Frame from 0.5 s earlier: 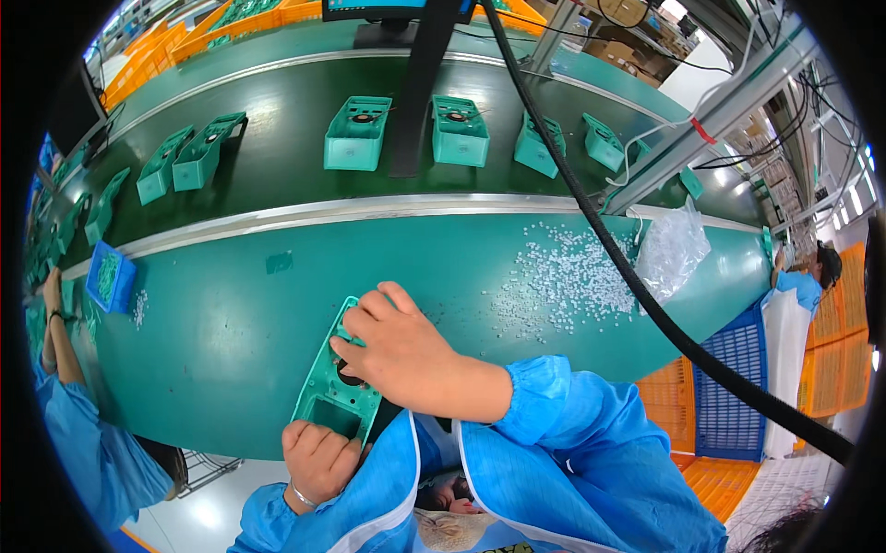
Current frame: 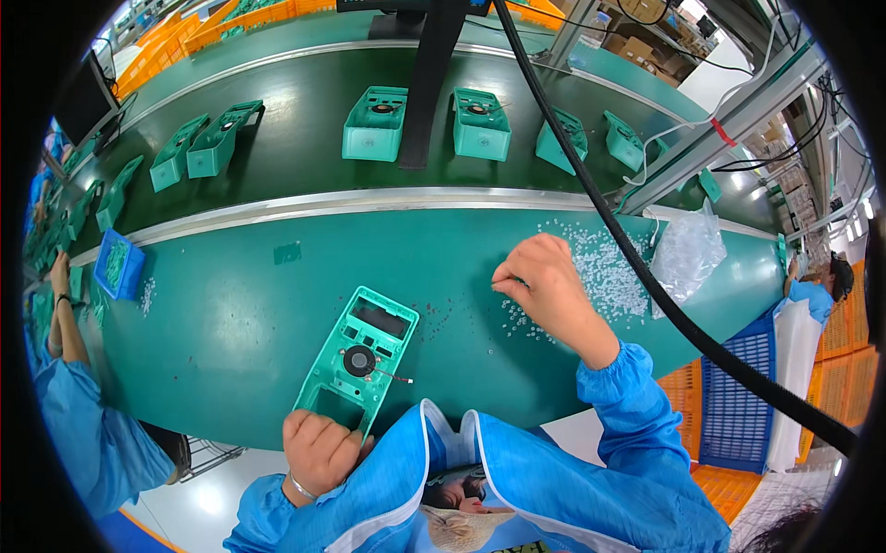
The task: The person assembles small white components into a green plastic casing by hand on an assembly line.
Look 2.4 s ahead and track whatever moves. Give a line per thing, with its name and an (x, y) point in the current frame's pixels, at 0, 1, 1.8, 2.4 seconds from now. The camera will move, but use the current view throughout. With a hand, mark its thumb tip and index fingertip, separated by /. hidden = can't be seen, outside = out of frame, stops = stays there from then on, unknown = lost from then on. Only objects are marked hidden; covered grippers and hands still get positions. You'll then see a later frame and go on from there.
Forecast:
right hand: (500, 288)/(503, 281) (506, 288)/(506, 285) (508, 287)/(507, 282) (413, 366)/(407, 362)

